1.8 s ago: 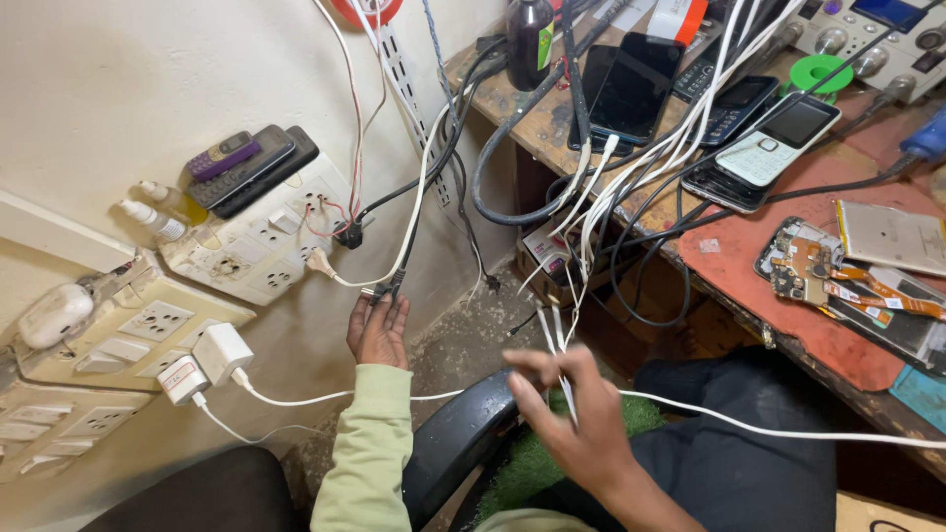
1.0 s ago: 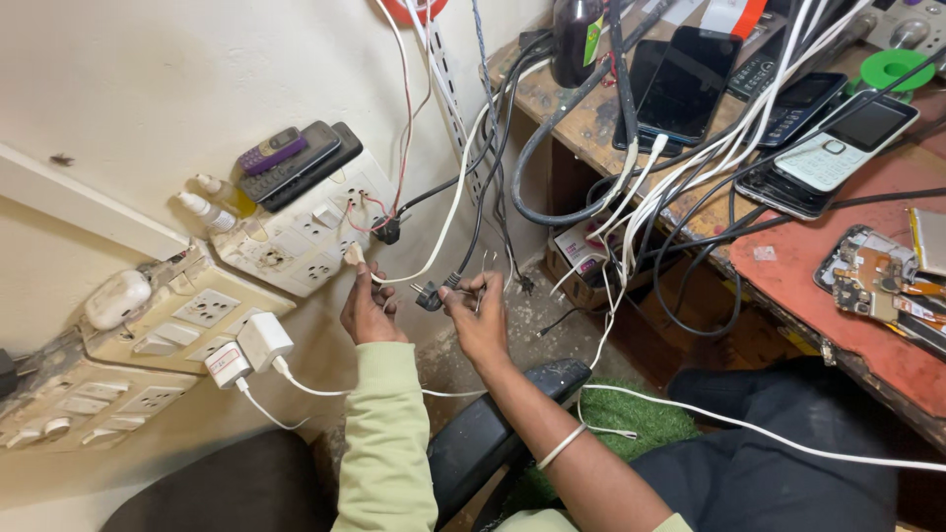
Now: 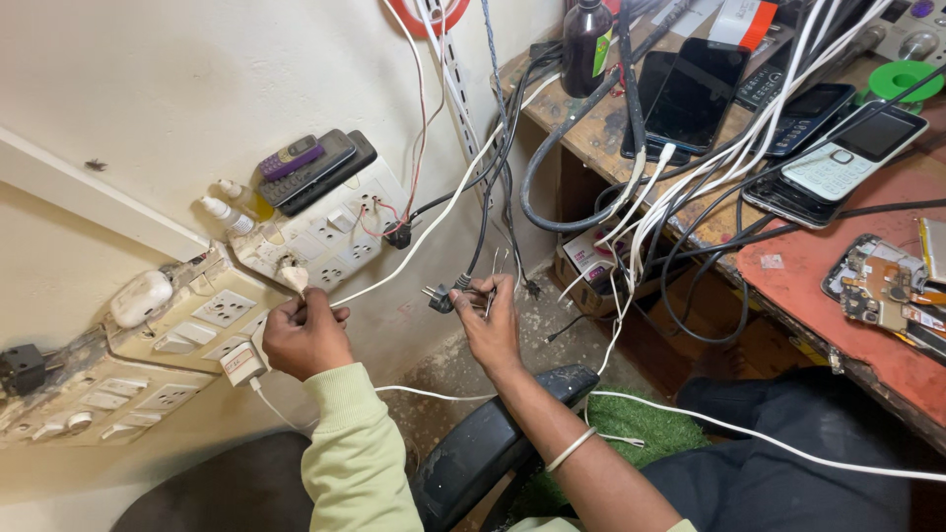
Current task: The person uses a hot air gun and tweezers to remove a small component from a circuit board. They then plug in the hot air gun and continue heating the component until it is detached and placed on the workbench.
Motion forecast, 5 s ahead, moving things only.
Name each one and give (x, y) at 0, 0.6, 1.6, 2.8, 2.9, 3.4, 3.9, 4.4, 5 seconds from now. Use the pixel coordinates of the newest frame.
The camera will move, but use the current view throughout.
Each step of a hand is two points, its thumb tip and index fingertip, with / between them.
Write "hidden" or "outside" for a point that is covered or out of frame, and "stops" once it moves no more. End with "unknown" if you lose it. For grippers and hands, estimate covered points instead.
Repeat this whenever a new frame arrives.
white power plug with cord: (294, 276) (283, 276) (278, 255) stops
black power plug with cord: (442, 299) (426, 305) (438, 290) (358, 245) (356, 246) (354, 252) (349, 254) (366, 254) (358, 251)
metal tweezers: (492, 287) (480, 289) (489, 278) (455, 265) (454, 265) (458, 269) (459, 270) (474, 274) (474, 277)
left hand: (312, 287)/(313, 299) (297, 285)/(294, 301) (414, 297)/(427, 291) (365, 219)/(362, 236) (363, 220)/(358, 236) (361, 226)/(352, 243) (357, 230)/(346, 247) (377, 225)/(358, 254) (366, 220)/(344, 240)
right hand: (447, 281)/(479, 274) (432, 290)/(466, 281) (442, 284)/(475, 274) (404, 273)/(440, 260) (403, 274)/(440, 261) (403, 277)/(441, 264) (406, 279)/(443, 266) (416, 277)/(453, 266) (418, 279)/(454, 269)

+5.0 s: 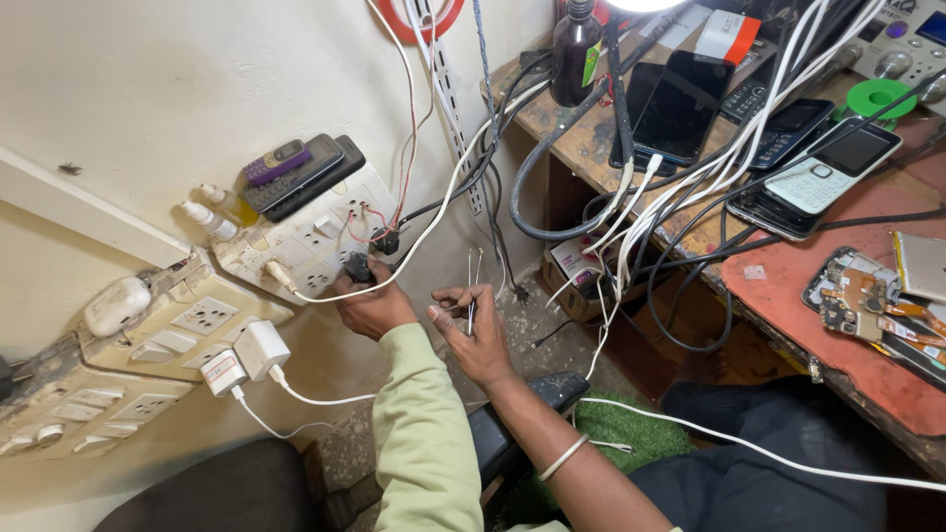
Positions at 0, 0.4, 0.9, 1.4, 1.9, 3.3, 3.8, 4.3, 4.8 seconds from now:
black power plug with cord: (359, 267) (346, 269) (357, 258) (337, 199) (361, 256) hidden hidden hidden hidden
metal tweezers: (473, 296) (459, 296) (466, 283) (442, 223) (542, 377) outside outside outside outside
blue hot air gun: hidden hidden outside outside outside outside outside outside (881, 203)
left hand: (367, 238)/(345, 257) (350, 239)/(324, 252) (365, 234)/(336, 252) (342, 178)/(325, 178) (380, 247)/(353, 249) outside outside outside outside
right hand: (419, 297)/(453, 287) (409, 301)/(443, 291) (415, 284)/(449, 276) (397, 224)/(430, 217) (512, 416)/(539, 402) outside outside outside outside

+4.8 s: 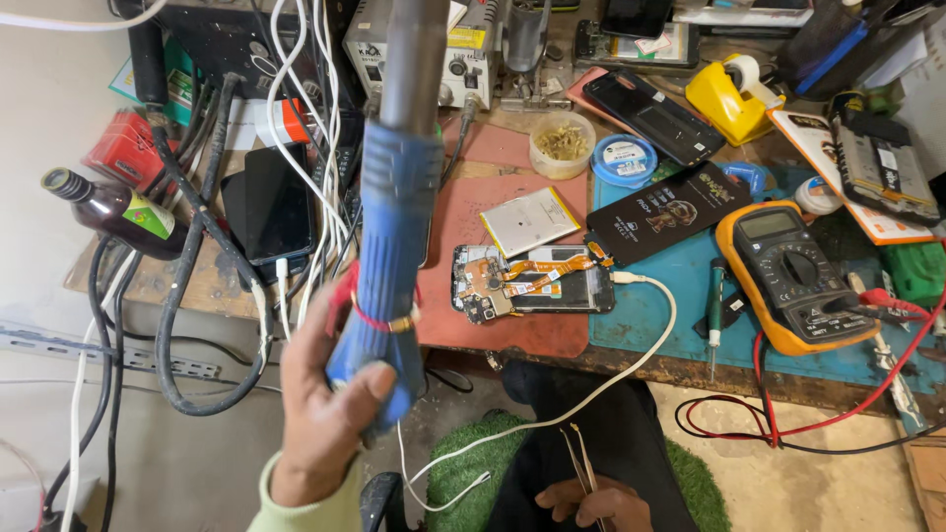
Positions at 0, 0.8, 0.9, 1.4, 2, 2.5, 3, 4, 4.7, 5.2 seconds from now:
metal tweezers: (585, 470) (576, 440) (571, 433) (554, 413) (551, 406) (532, 409) (537, 380) (414, 287) (424, 302) (438, 301)
blue hot air gun: (393, 236) (446, 429) (452, 425) (463, 379) (465, 365) (455, 357) (462, 351) (428, 340) (418, 351) (416, 355)
left hand: (393, 366)/(381, 280) (460, 404)/(446, 376) (465, 394)/(448, 369) (480, 360)/(457, 345) (457, 361)/(453, 329) (445, 354)/(439, 326) (463, 341)/(457, 320) (413, 318)/(410, 302) (418, 334)/(415, 317) (426, 339)/(426, 328)
right hand: (583, 497)/(582, 497) (573, 477)/(576, 475) (561, 470)/(569, 469) (548, 442)/(552, 444) (539, 428)/(543, 432) (525, 433)/(530, 437) (504, 420)/(518, 404) (401, 292)/(411, 271) (406, 308)/(420, 284) (418, 309)/(431, 282)

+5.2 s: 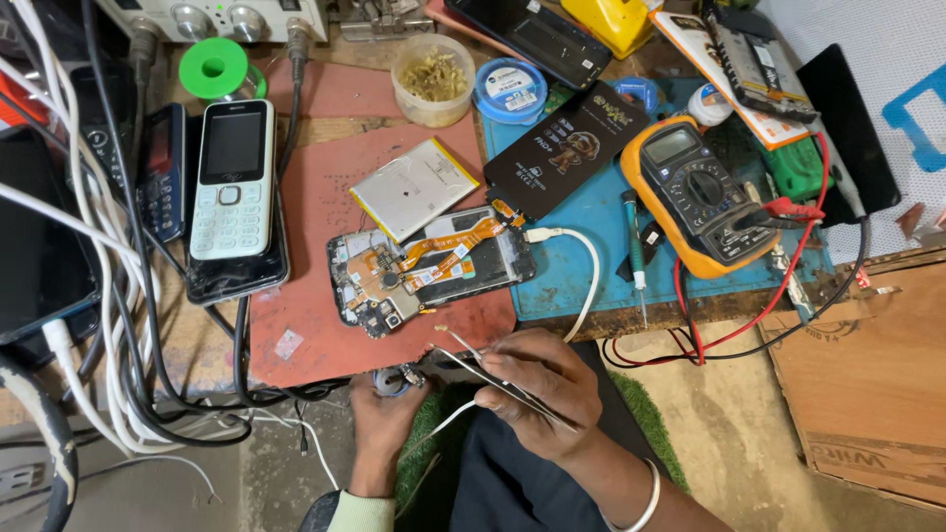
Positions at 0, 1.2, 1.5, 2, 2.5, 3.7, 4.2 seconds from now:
metal tweezers: (508, 384) (523, 381) (490, 393) (484, 390) (471, 380) (444, 362) (447, 362)
left hand: (424, 379)/(418, 365) (425, 377)/(415, 359) (426, 369)/(406, 344) (427, 375)/(409, 346) (421, 372)/(406, 346) (413, 375)/(395, 346) (415, 374)/(397, 345)
right hand: (477, 401)/(490, 358) (498, 399)/(506, 355) (472, 389)/(472, 371) (468, 393)/(469, 368) (446, 379)/(446, 357) (418, 377)/(433, 357) (422, 375)/(437, 357)

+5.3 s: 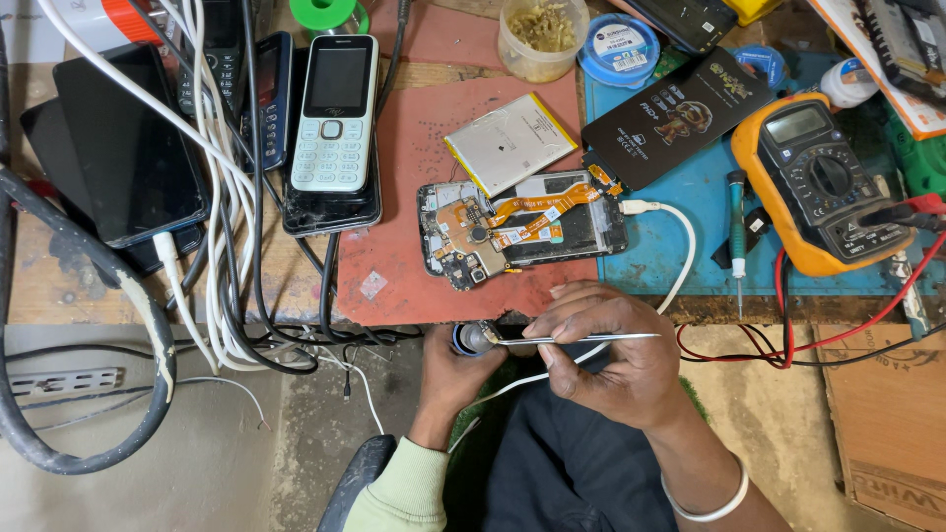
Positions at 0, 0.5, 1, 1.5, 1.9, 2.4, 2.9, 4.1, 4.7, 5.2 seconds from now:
metal tweezers: (573, 338) (572, 335) (569, 337) (567, 327) (559, 325) (564, 328) (548, 332) (536, 332) stops
blue hot air gun: (471, 338) (470, 337) (469, 338) (465, 336) (462, 335) (461, 334) stops
right hand: (543, 350)/(567, 331) (542, 347)/(563, 328) (536, 348)/(559, 329) (537, 338)/(556, 319) (530, 338)/(548, 319) (531, 340)/(556, 311) (514, 339)/(540, 316) (504, 334)/(530, 314) stops

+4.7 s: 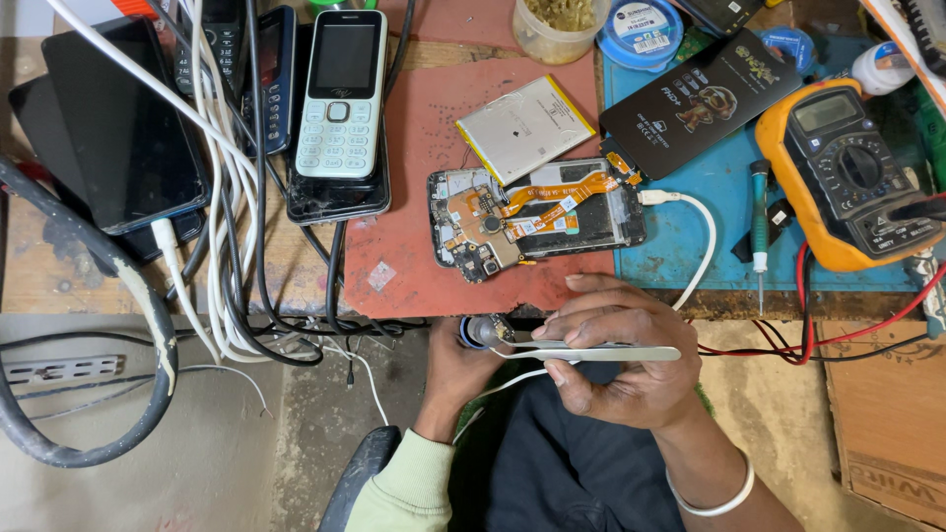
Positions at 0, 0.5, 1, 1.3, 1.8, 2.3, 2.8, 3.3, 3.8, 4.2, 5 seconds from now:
metal tweezers: (585, 352) (586, 349) (603, 344) (617, 356) (602, 350) (589, 336) (593, 367) (562, 350) (549, 353) (540, 355) (539, 355)
blue hot air gun: (476, 332) (476, 332) (478, 331) (471, 336) (474, 334) (471, 318) (470, 323) (472, 317) stops
left hand: (510, 340)/(493, 316) (511, 341)/(495, 319) (512, 339)/(493, 312) (503, 343)/(488, 314) (506, 344)/(489, 312) (501, 329)/(485, 300) (500, 335)/(485, 306) (506, 325)/(484, 298) stops
right hand: (549, 350)/(580, 334) (548, 348)/(578, 332) (565, 342)/(596, 321) (577, 351)/(608, 334) (563, 346)/(592, 333) (555, 336)/(572, 307) (572, 360)/(586, 329) (542, 345)/(554, 330) (529, 343)/(539, 327) (520, 347)/(530, 332) (513, 346)/(525, 329)

